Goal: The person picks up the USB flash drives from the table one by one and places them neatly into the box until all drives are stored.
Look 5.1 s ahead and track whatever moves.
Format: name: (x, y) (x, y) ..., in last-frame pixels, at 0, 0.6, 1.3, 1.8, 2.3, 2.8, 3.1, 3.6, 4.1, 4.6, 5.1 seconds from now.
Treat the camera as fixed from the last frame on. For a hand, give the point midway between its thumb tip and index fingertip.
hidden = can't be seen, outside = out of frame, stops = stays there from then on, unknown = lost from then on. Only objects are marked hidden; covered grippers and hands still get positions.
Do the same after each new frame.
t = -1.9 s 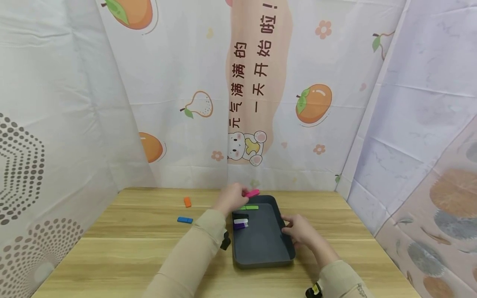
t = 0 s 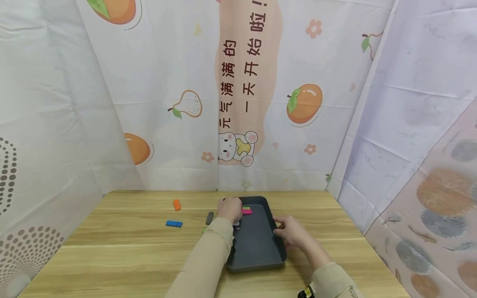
left hand: (237, 214) (238, 213) (242, 195) (236, 194) (222, 195) (211, 200) (202, 203) (190, 206) (180, 211) (171, 222) (166, 234)

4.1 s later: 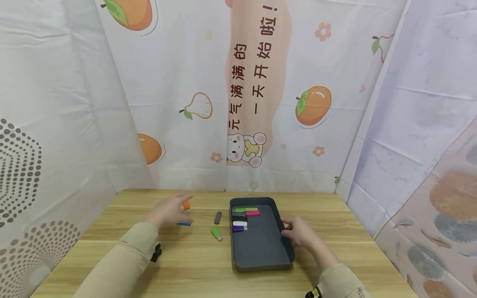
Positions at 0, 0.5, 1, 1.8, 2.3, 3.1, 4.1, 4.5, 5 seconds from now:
blue USB flash drive: (184, 223) (184, 223) (184, 223) (185, 223) (185, 223) (185, 223) (187, 222) (188, 219) (194, 211)
left hand: (190, 210) (181, 220) (176, 231) (176, 230) (177, 229) (176, 228) (177, 227) (179, 225) (185, 218)

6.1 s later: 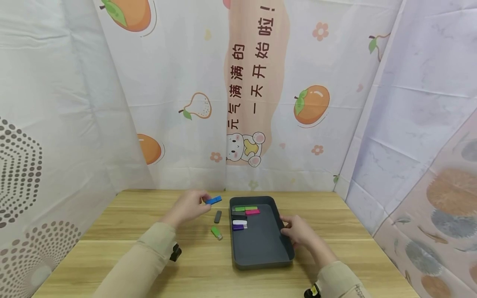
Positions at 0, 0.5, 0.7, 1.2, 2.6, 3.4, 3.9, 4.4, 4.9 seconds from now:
blue USB flash drive: (214, 200) (222, 195) (227, 192) (243, 190) (256, 206) (256, 215) stops
left hand: (207, 207) (216, 202) (221, 199) (238, 196) (251, 209) (248, 218) (247, 219) (248, 217) (253, 207)

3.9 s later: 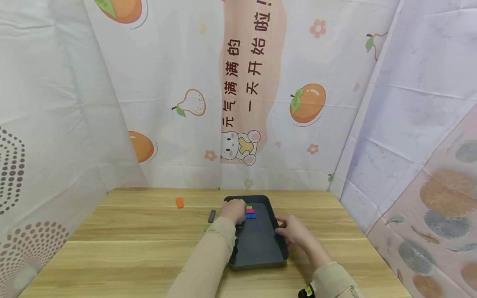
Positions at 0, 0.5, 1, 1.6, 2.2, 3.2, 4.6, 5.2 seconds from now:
left hand: (241, 218) (243, 217) (248, 207) (245, 203) (232, 202) (209, 207) (202, 227) (201, 238)

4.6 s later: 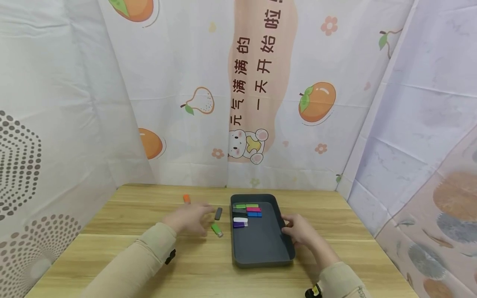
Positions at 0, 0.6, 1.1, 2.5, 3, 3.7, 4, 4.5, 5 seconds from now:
green USB flash drive with clear cap: (217, 230) (217, 230) (217, 231) (216, 232) (215, 232) (214, 222) (214, 218) (216, 208) (223, 203)
left hand: (209, 225) (209, 235) (210, 237) (208, 237) (208, 237) (207, 228) (207, 224) (211, 215) (217, 209)

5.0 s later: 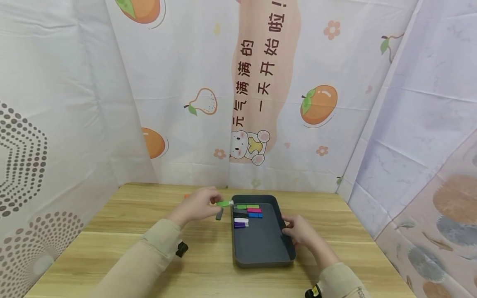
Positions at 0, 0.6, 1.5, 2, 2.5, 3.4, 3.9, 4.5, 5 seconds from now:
green USB flash drive with clear cap: (225, 203) (236, 201) (255, 198) (261, 201) (261, 209) (258, 218) stops
left hand: (219, 209) (231, 206) (250, 203) (257, 206) (258, 213) (250, 221) (250, 220) (250, 219) (258, 210)

